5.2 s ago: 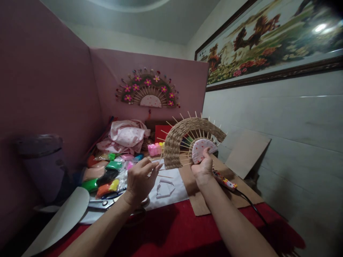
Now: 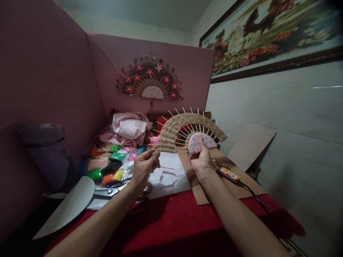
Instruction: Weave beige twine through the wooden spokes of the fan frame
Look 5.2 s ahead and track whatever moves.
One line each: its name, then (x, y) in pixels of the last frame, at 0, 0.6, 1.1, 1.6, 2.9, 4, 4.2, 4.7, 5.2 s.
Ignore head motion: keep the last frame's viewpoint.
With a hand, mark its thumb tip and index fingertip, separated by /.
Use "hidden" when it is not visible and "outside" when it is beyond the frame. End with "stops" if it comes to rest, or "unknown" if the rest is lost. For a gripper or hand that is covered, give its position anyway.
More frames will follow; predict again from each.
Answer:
woven fan frame with wooden spokes: (192, 130) (192, 130) (189, 130) (188, 130) (182, 139) (179, 138) (181, 137) (177, 142) (176, 146)
beige twine strand: (157, 151) (158, 152) (153, 151) (154, 151) (149, 148) (151, 150) (152, 150) (149, 148) (147, 148)
left hand: (160, 152)/(160, 154) (161, 154)/(161, 155) (155, 151)/(154, 155) (156, 153)/(152, 156) (149, 150)/(149, 150) (153, 150)/(152, 152) (155, 150)/(154, 153) (150, 148)/(150, 151) (146, 148)/(144, 150)
right hand: (200, 138)/(199, 139) (203, 136)/(199, 137) (199, 138)/(197, 138) (198, 139)/(196, 138) (192, 142)/(192, 142) (191, 143)/(190, 141) (193, 143)/(192, 140) (188, 144)/(188, 142) (187, 145)/(187, 143)

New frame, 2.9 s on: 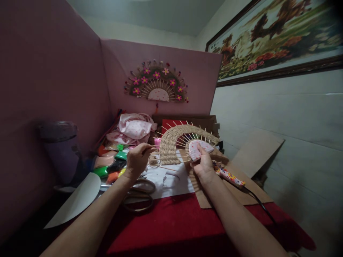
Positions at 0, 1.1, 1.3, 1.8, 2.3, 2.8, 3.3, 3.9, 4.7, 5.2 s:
woven fan frame with wooden spokes: (186, 141) (184, 140) (185, 139) (181, 143) (180, 148) (178, 151) (177, 150) (175, 155) (173, 158) (175, 152)
beige twine strand: (154, 148) (156, 150) (157, 150) (154, 148) (152, 148) (151, 149) (152, 151) (144, 145) (146, 146) (150, 151)
left hand: (154, 150)/(154, 150) (159, 150)/(157, 153) (160, 150)/(158, 153) (155, 149)/(155, 151) (151, 148)/(149, 150) (153, 150)/(151, 151) (156, 151)/(155, 151) (145, 145)/(145, 145) (149, 147)/(147, 148) (153, 151)/(153, 150)
right hand: (197, 144)/(197, 144) (196, 145)/(195, 143) (197, 145)/(197, 142) (193, 146)/(192, 144) (192, 147)/(191, 145) (190, 147)/(188, 144) (191, 146)/(188, 144) (187, 150)/(184, 145) (186, 148)/(184, 142) (188, 146)/(186, 143)

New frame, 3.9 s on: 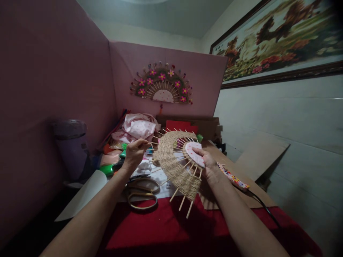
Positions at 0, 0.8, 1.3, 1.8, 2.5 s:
woven fan frame with wooden spokes: (179, 156) (178, 158) (179, 152) (183, 130) (198, 127)
beige twine strand: (150, 144) (151, 146) (155, 150) (162, 158) (178, 159)
left hand: (150, 144)/(150, 145) (154, 147)/(152, 147) (159, 150)/(158, 150) (167, 156)/(167, 157) (179, 164)/(177, 171)
right hand: (192, 151)/(189, 146) (190, 149)/(188, 143) (193, 147)/(190, 144) (201, 141)/(194, 140) (200, 140)/(194, 142)

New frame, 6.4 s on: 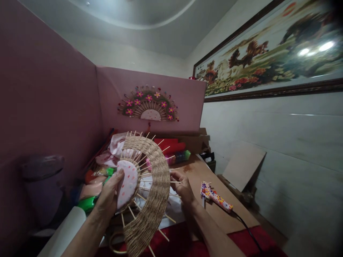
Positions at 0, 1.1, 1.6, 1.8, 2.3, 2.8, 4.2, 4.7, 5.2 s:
woven fan frame with wooden spokes: (145, 182) (145, 183) (143, 185) (143, 184) (143, 184) (143, 184) (140, 179) (141, 178) (139, 176)
beige twine strand: (173, 173) (172, 174) (172, 170) (172, 171) (176, 169) (173, 174) (170, 176) (168, 179) (166, 180)
right hand: (168, 178)/(165, 176) (172, 175)/(169, 173) (175, 173)/(171, 171) (175, 173)/(170, 171) (180, 169)/(176, 172) (178, 176)/(174, 176) (172, 177)/(169, 180) (170, 183)/(167, 183) (169, 184)/(165, 183)

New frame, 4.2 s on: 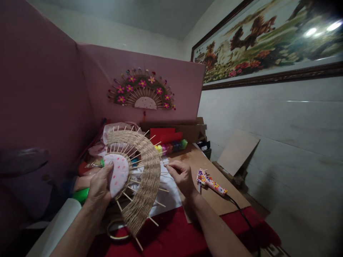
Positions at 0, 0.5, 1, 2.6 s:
woven fan frame with wooden spokes: (135, 170) (136, 168) (134, 167) (129, 164)
beige twine strand: (165, 166) (163, 169) (162, 170) (156, 178)
right hand: (168, 167)/(165, 170) (165, 173)/(162, 173) (165, 174)/(161, 173) (159, 181)/(157, 186)

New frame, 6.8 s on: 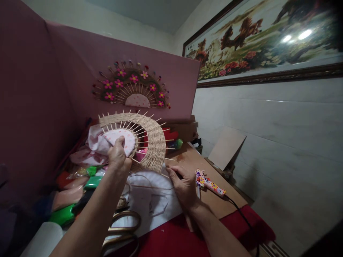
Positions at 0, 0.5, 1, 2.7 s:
woven fan frame with wooden spokes: hidden (140, 138) (144, 142) (151, 150)
beige twine strand: (166, 166) (169, 167) (169, 166) (176, 164)
right hand: (168, 171)/(166, 169) (172, 169)/(171, 169) (171, 168)/(168, 169) (176, 168)/(174, 168)

